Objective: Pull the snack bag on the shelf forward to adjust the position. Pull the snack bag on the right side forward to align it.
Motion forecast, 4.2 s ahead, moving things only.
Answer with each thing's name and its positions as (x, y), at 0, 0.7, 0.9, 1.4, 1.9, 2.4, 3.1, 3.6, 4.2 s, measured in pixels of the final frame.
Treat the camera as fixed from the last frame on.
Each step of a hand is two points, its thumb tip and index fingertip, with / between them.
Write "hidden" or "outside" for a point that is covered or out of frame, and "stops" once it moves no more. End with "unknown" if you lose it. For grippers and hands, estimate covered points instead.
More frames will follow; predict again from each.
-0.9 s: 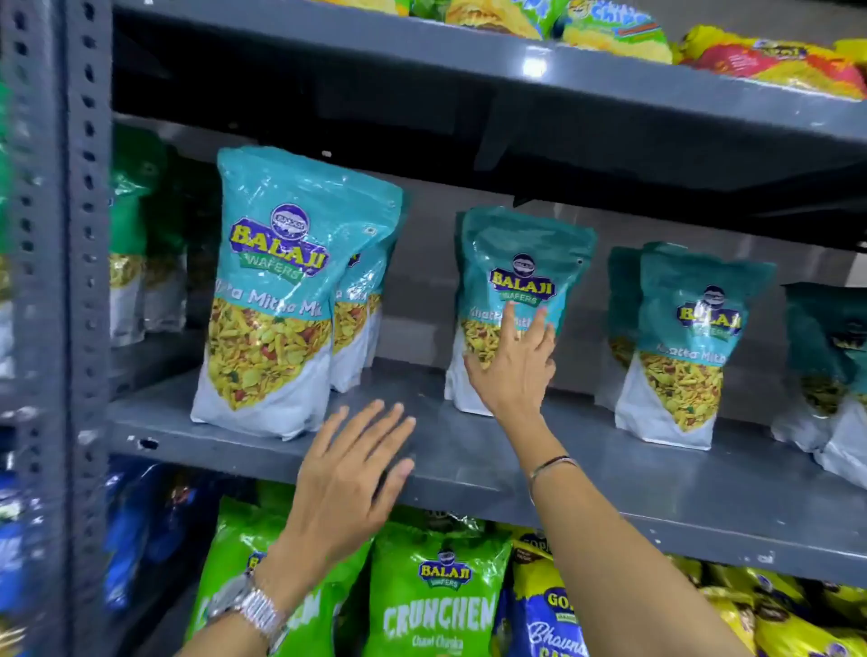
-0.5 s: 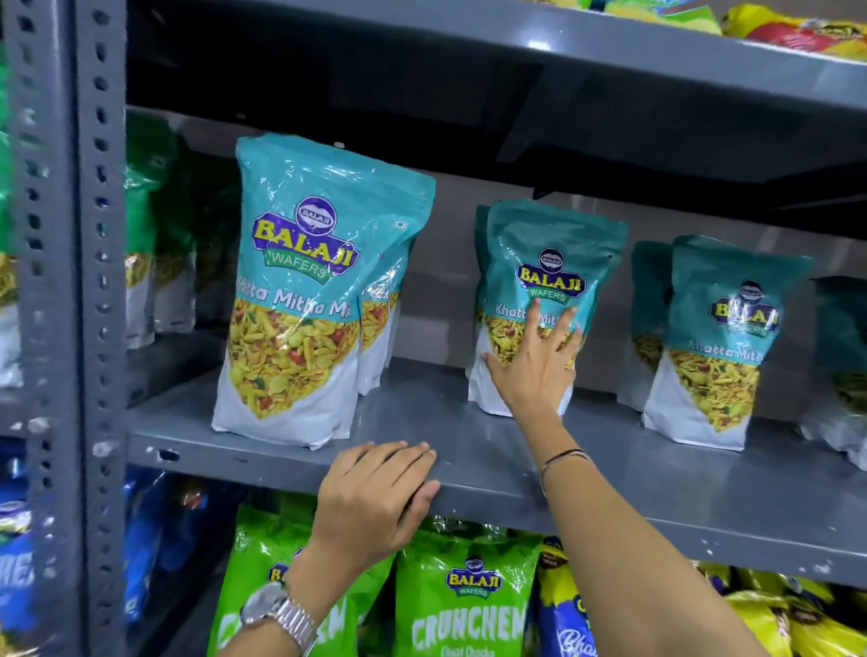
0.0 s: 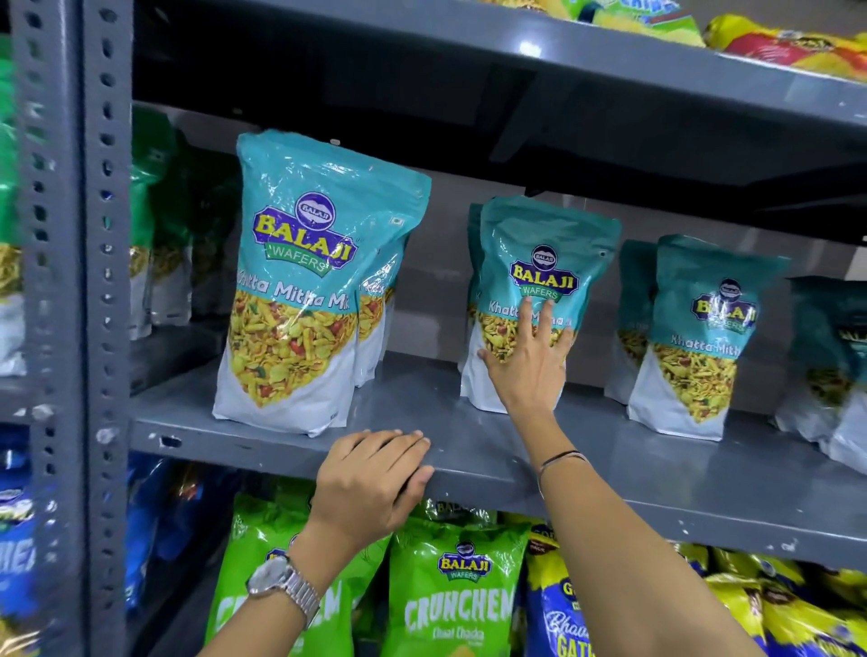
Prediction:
teal Balaji snack bag: (538, 303) (550, 311) (554, 315) stops
left hand: (427, 457)/(425, 438) (426, 461)/(420, 443) (427, 462)/(420, 444) (426, 460)/(420, 444) (425, 462)/(420, 443) (605, 531)/(604, 498) (700, 509)/(669, 488) (702, 510)/(674, 485) (686, 513)/(658, 485)
right hand: (480, 350)/(531, 300) (487, 367)/(543, 308) (489, 372)/(547, 311) (490, 377)/(550, 313) (488, 380)/(553, 314) (719, 413)/(765, 374) (674, 378)/(755, 365) (661, 374)/(740, 361) (667, 382)/(735, 368)

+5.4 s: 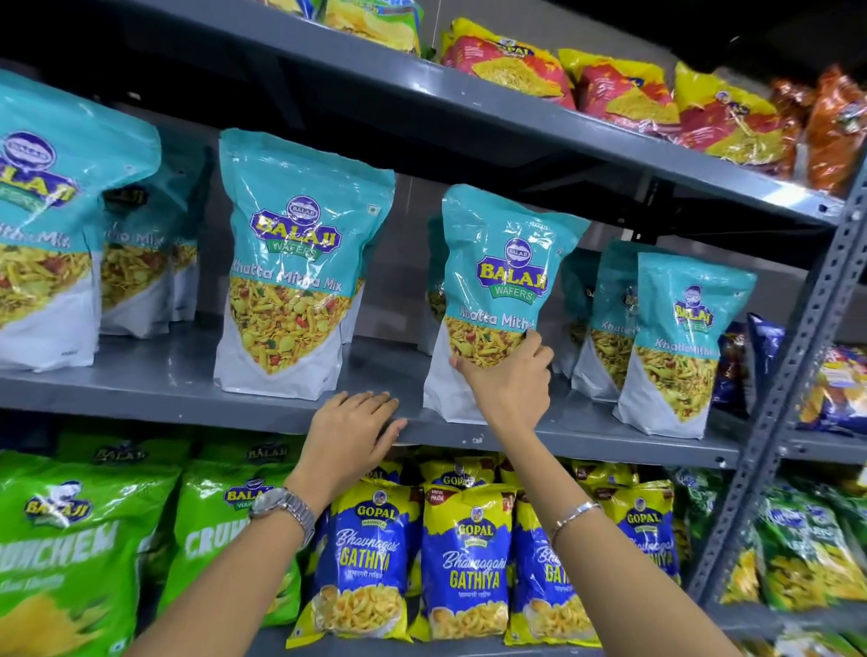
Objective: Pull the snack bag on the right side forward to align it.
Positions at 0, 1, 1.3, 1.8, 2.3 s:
left hand: (400, 422)/(387, 413) (400, 421)/(389, 408) (401, 420)/(389, 407) (400, 419)/(389, 409) (414, 407)/(413, 379)
right hand: (452, 356)/(527, 335) (448, 357)/(524, 328) (446, 355)/(522, 327) (446, 355)/(523, 327) (452, 347)/(541, 323)

